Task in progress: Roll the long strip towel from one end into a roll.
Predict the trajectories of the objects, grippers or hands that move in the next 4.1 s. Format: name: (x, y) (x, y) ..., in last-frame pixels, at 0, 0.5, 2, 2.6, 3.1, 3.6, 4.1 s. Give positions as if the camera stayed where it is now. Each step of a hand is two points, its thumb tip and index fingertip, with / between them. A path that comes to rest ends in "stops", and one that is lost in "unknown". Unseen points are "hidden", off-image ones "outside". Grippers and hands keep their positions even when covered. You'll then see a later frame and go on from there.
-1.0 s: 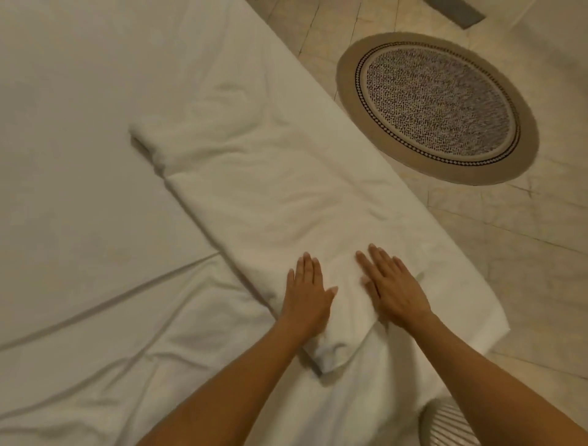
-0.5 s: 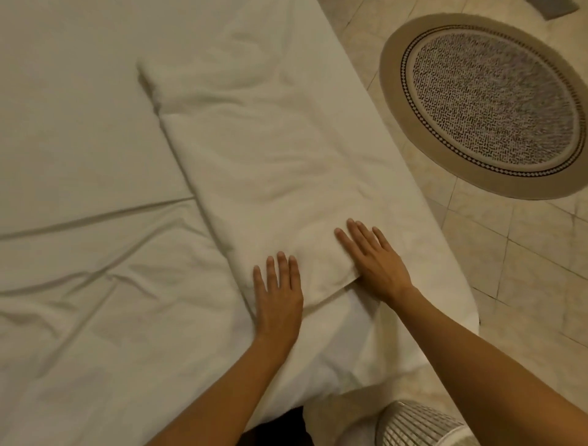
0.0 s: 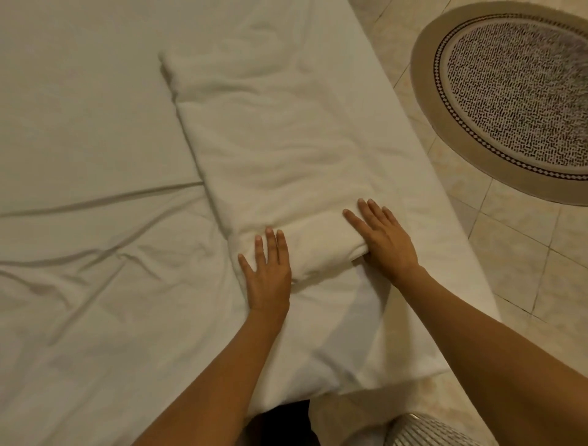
white towel: (271, 158) (267, 156) (240, 165) (252, 161) (251, 153) (248, 144) (236, 167)
left hand: (280, 300)/(271, 253) (245, 293)/(253, 256) (145, 106)/(152, 91) (217, 116)/(211, 96) (214, 128)/(206, 113) (175, 201)/(190, 170) (141, 223)/(172, 201)
right hand: (364, 243)/(348, 208) (362, 241)/(347, 216) (281, 107)/(269, 92) (258, 113)/(270, 91) (262, 132)/(270, 110) (268, 208)/(270, 174) (273, 256)/(259, 205)

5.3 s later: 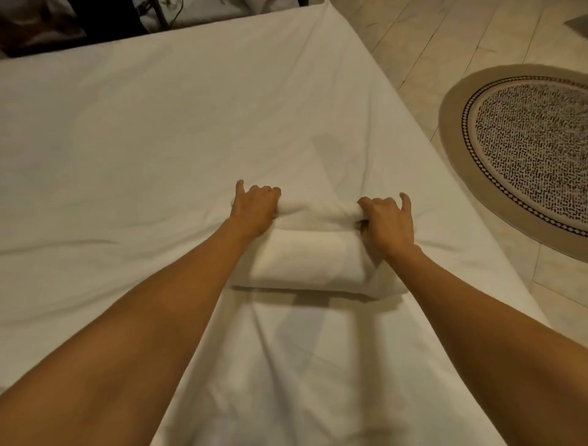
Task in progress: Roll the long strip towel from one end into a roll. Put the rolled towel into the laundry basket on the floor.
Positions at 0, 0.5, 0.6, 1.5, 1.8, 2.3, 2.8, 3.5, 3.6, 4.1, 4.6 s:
white towel: (317, 244) (316, 252) (316, 252) (315, 242) (334, 248) (560, 381) outside outside outside outside outside
left hand: (266, 204)/(270, 204) (297, 226)/(289, 208) (298, 226)/(290, 208) (258, 280)/(266, 241) (266, 273)/(277, 240) (434, 359)/(473, 328) outside outside outside outside outside
right hand: (363, 217)/(364, 210) (348, 225)/(349, 207) (349, 223)/(350, 208) (353, 275)/(351, 241) (379, 284)/(377, 245) outside outside outside outside outside outside

